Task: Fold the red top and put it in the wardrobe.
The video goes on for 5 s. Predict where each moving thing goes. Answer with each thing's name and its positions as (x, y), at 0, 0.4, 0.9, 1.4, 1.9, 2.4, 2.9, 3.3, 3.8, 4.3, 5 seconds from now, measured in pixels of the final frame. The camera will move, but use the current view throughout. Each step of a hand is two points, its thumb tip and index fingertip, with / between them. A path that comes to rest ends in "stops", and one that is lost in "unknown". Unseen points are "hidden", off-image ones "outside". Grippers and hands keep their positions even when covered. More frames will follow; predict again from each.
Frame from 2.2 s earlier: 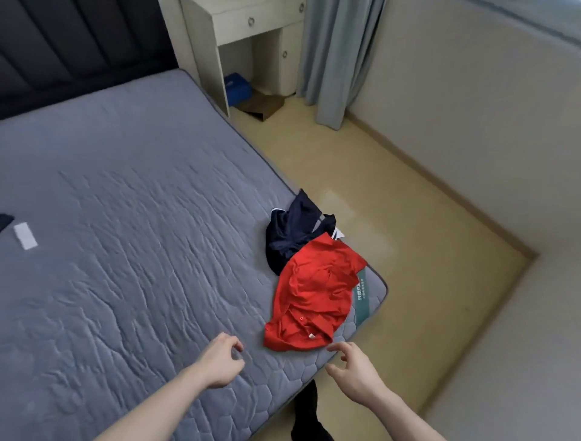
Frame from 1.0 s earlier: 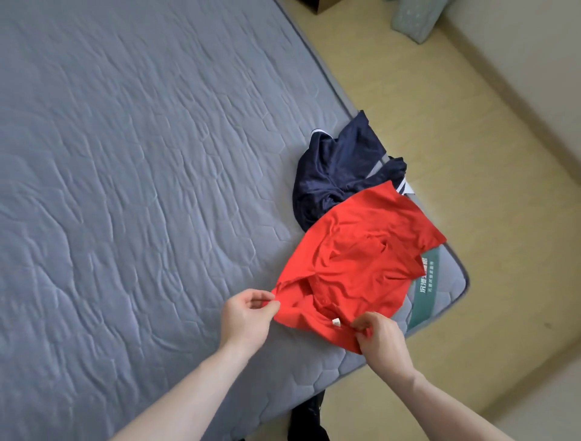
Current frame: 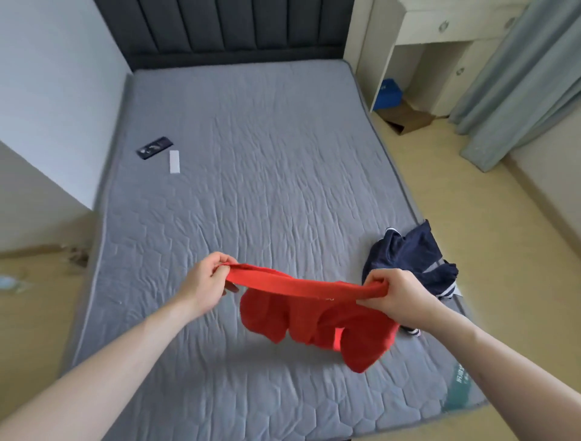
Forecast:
red polo top: (315, 312) (276, 152) (258, 240) (273, 316) (275, 313) (279, 312) (287, 305) (300, 302) (303, 307) stops
left hand: (220, 269)/(236, 268) (120, 48)/(158, 48) (172, 275)/(183, 260) (243, 414)/(244, 403) (231, 332)/(213, 336) (226, 327)/(221, 334) (270, 304)/(268, 306) (350, 314)/(345, 312) (298, 357)/(293, 350) (313, 383)/(315, 358) (299, 371)/(294, 365)
right hand: (356, 304)/(372, 299) (367, 103)/(365, 80) (325, 258)/(329, 256) (328, 394)/(318, 389) (318, 326)/(333, 322) (352, 326)/(362, 328) (337, 339)/(344, 335) (358, 344)/(361, 339) (342, 351)/(343, 346) (338, 322)/(357, 325) (323, 327)/(321, 322)

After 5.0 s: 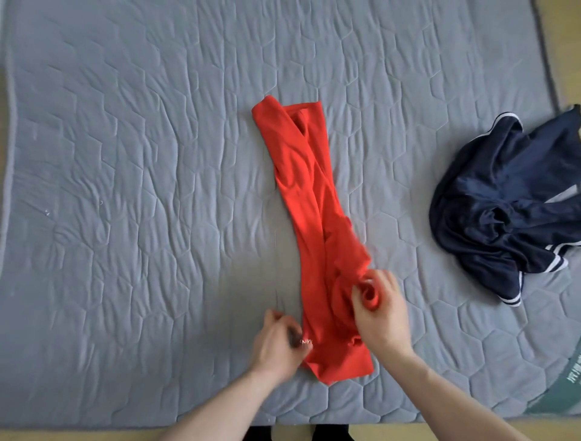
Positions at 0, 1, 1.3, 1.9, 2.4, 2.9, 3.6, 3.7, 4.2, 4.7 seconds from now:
red polo top: (327, 246) (311, 246) (309, 258) (312, 348) (311, 284) (308, 248) (321, 285) (325, 285) (329, 289) (323, 302)
left hand: (309, 345)/(301, 335) (302, 297)/(290, 306) (308, 324)/(314, 335) outside/(281, 436) (288, 289)/(290, 306) (287, 256)/(265, 246) (314, 331)/(312, 343) (318, 309)/(315, 296) (313, 272)/(303, 215) (286, 289)/(280, 283)
right hand: (358, 290)/(357, 284) (328, 312)/(324, 308) (319, 336)/(313, 330) outside (354, 294)/(351, 293) (323, 270)/(348, 256) (362, 315)/(367, 301) (357, 316)/(386, 310) (334, 320)/(363, 317) (365, 318)/(377, 308)

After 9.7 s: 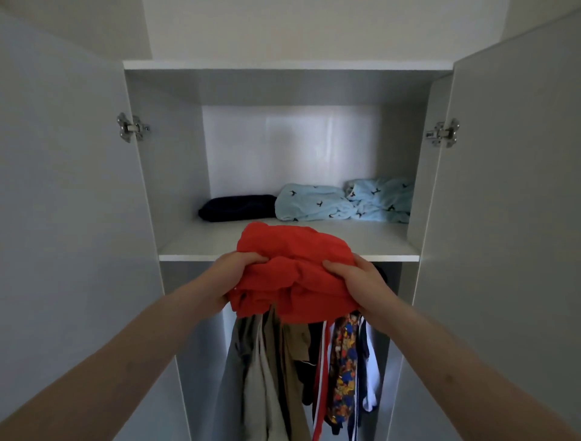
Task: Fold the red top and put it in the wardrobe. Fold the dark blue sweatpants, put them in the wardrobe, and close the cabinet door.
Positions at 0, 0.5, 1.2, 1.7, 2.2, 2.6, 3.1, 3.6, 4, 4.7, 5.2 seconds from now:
red polo top: (293, 273) (255, 221) (232, 223) (227, 219) (225, 220) (226, 220) (226, 220) hidden hidden hidden hidden
left hand: (266, 256)/(265, 258) (239, 211)/(242, 217) (246, 233)/(244, 219) (236, 229)/(232, 215) (233, 229)/(231, 215) (241, 244)/(233, 225) (261, 279)/(263, 260) (383, 406)/(397, 385) outside unknown
right hand: (322, 258)/(327, 251) (276, 214)/(287, 214) (257, 227)/(262, 219) (255, 234)/(264, 218) (254, 235)/(264, 219) (255, 243)/(264, 233) (289, 271)/(289, 252) (451, 438)/(450, 392) outside unknown

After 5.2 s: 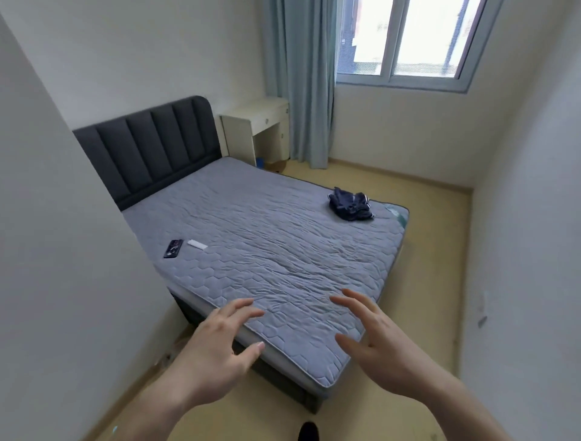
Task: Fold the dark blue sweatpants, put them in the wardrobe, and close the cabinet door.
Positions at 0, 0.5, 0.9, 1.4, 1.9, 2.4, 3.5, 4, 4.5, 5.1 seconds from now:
dark blue sweatpants with white stripes: (350, 205) (350, 205) (350, 205) (350, 205) (350, 205) (350, 205) (364, 183) (391, 178) (388, 187) (373, 196)
left hand: (264, 342)/(267, 312) (364, 224)/(365, 209) (401, 194)/(401, 185) (381, 184)/(375, 180) (375, 169)/(370, 169) (362, 188)/(357, 187) (375, 201)/(361, 198) (381, 167)/(382, 169) (376, 172)/(378, 176) (351, 184)/(355, 184)
right hand: (334, 332)/(328, 295) (419, 240)/(416, 220) (442, 200)/(437, 187) (421, 172)/(413, 165) (406, 165)/(400, 161) (388, 186)/(381, 185) (374, 181)/(373, 181) (383, 156)/(385, 161) (395, 160)/(387, 159) (373, 161)/(374, 165)

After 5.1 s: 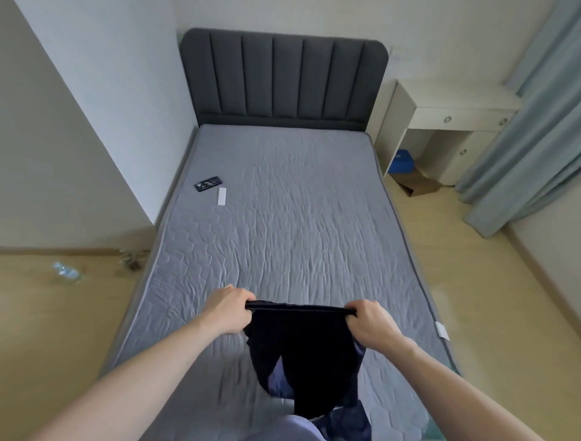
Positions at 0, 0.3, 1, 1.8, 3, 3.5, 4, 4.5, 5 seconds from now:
dark blue sweatpants with white stripes: (307, 359) (313, 254) (291, 182) (281, 326) (293, 323) (287, 316) (288, 305) (288, 303) (292, 295)
left hand: (242, 310)/(245, 316) (247, 191)/(256, 191) (250, 155)/(257, 148) (263, 409)/(266, 403) (332, 397)/(328, 373) (258, 320)/(241, 311) (271, 303)/(235, 300) stops
right hand: (354, 318)/(346, 325) (366, 195)/(358, 200) (377, 164)/(362, 157) (333, 400)/(322, 392) (351, 371)/(343, 367) (304, 329)/(308, 323) (312, 319)/(312, 321) (269, 273)/(273, 263) (298, 264)/(299, 268)

